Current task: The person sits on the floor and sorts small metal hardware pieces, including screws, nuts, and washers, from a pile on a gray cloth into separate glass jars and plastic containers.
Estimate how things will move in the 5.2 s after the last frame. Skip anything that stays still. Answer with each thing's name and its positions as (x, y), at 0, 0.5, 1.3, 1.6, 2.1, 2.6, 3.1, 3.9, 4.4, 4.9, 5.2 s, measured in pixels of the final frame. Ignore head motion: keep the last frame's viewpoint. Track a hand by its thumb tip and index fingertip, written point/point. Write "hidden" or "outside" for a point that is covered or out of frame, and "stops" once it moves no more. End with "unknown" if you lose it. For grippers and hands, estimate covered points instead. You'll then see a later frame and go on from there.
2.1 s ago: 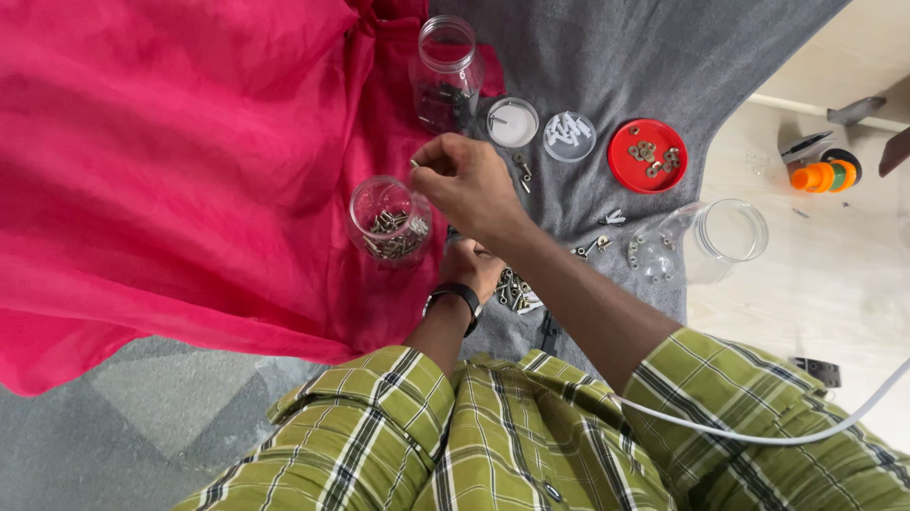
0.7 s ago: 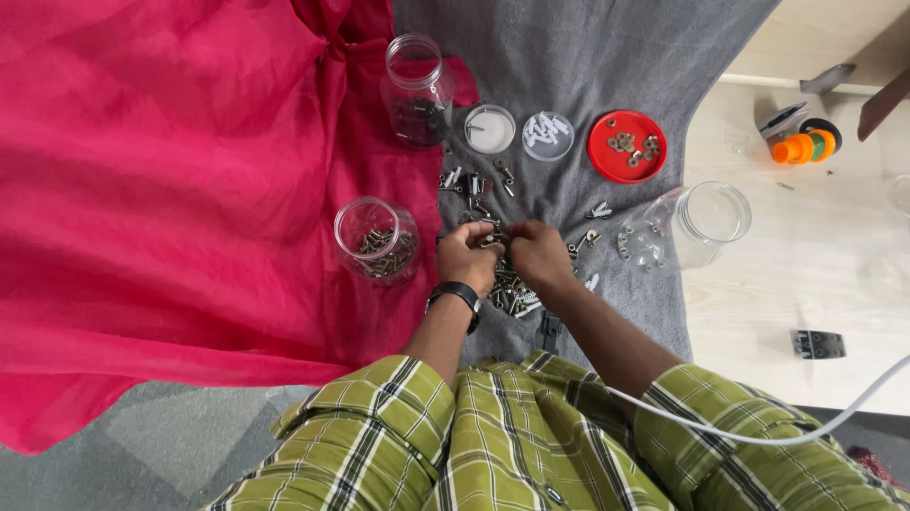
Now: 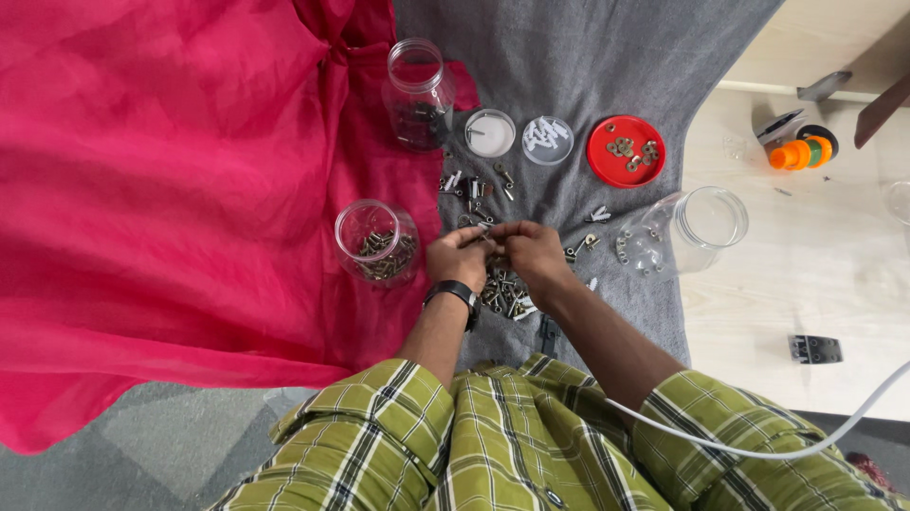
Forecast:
left hand: (490, 243)/(487, 230) (479, 254)/(473, 256) (493, 246)/(496, 241) (502, 252)/(496, 247) (500, 257)/(496, 248) (501, 253)/(499, 250) (503, 255)/(503, 246) (495, 245)/(489, 248) (506, 254)/(497, 254) (505, 251)/(497, 255) (503, 242)/(496, 243)
right hand: (504, 244)/(493, 236) (499, 265)/(504, 255) (502, 250)/(489, 244) (505, 248)/(493, 238) (506, 256)/(493, 240) (508, 249)/(501, 248) (515, 249)/(512, 243) (505, 238)/(505, 246) (515, 242)/(507, 247) stops

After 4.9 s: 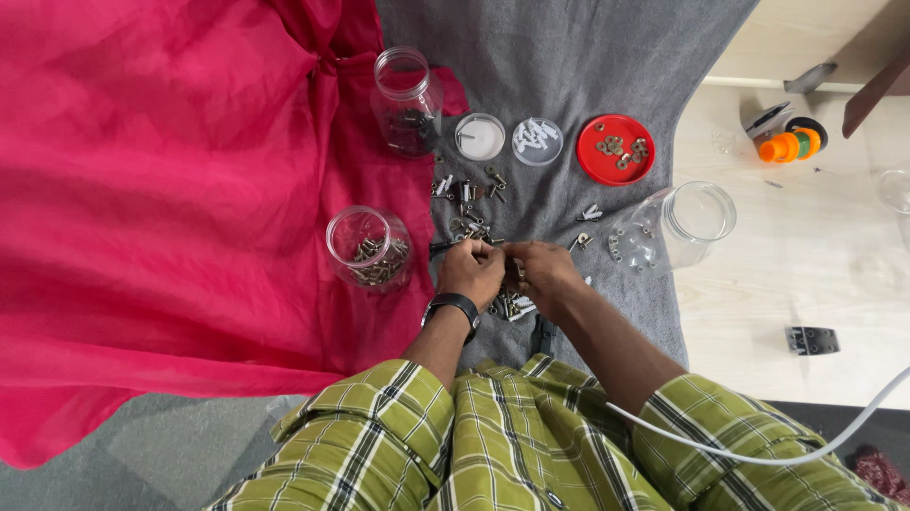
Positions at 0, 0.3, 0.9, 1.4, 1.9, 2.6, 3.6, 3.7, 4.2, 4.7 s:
small metal screw: hidden hidden (487, 241) (406, 203) hidden hidden hidden hidden hidden hidden
left hand: (500, 251)/(492, 255) (498, 243)/(491, 244) (482, 250)/(476, 249) (487, 279)/(475, 262) (485, 265)/(478, 262) (489, 270)/(478, 249) (499, 238)/(498, 234) stops
right hand: (510, 246)/(504, 252) (508, 240)/(503, 248) (498, 240)/(498, 241) (410, 204)/(419, 207) (415, 191)/(410, 194) (501, 266)/(492, 254) (508, 227)/(502, 238) (508, 223)/(501, 236) (510, 226)/(508, 226) (511, 231)/(511, 230)

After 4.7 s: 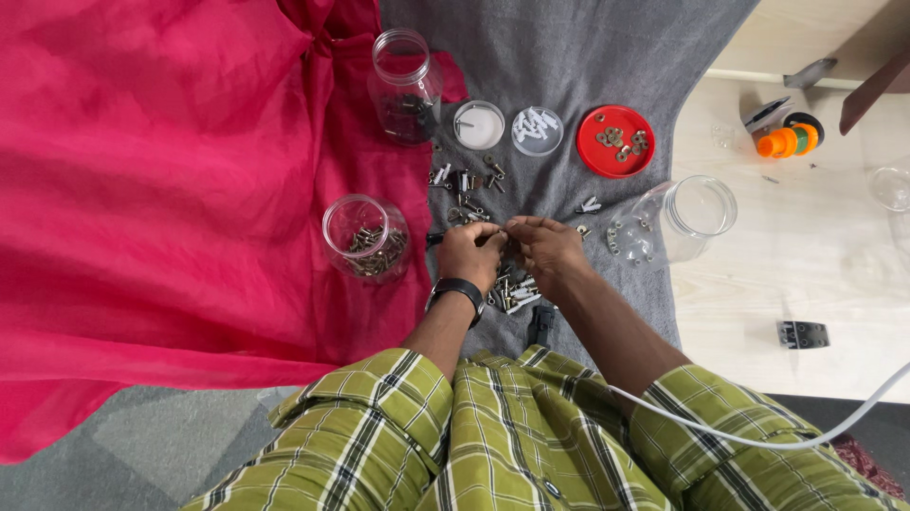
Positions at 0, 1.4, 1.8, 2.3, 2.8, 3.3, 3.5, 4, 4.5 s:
thin metal screw: hidden hidden hidden (504, 238) (499, 244) (502, 231) (492, 221) (500, 215) (512, 189)
left hand: (503, 235)/(503, 232) (510, 244)/(506, 235) (511, 246)/(507, 241) (505, 249)/(493, 243) (496, 253)/(488, 251) (477, 227)/(475, 226) (484, 225)/(483, 222) (499, 232)/(495, 224) (488, 230)/(489, 229)
right hand: (514, 223)/(513, 222) (515, 228)/(513, 233) (517, 234)/(516, 232) (510, 239)/(506, 234) (505, 246)/(503, 248) (499, 234)/(498, 225) (496, 227)/(497, 220) (503, 219)/(501, 222) (515, 195)/(513, 202)

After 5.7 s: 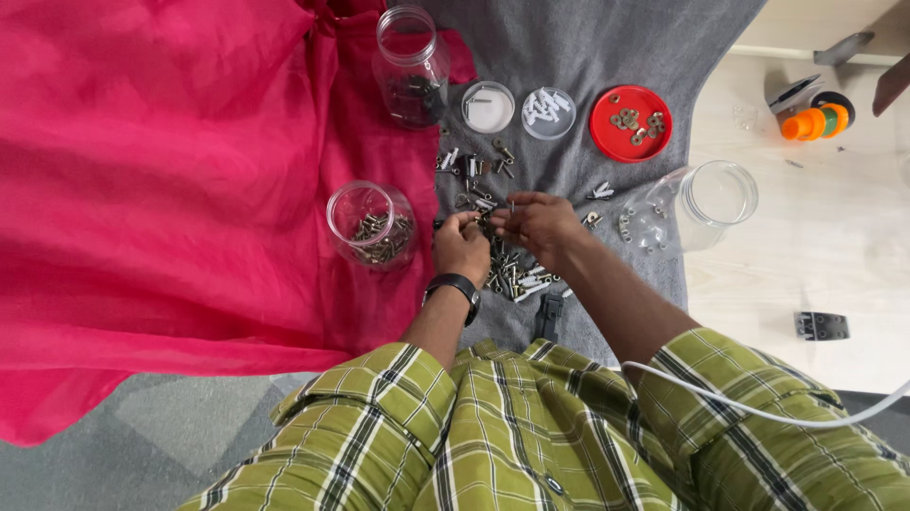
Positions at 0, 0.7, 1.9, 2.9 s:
left hand: (472, 225)/(476, 217) (489, 235)/(488, 221) (496, 246)/(481, 229) (497, 244)/(472, 209)
right hand: (509, 222)/(509, 200) (499, 222)/(497, 229) (523, 195)/(515, 193) (487, 231)/(472, 207)

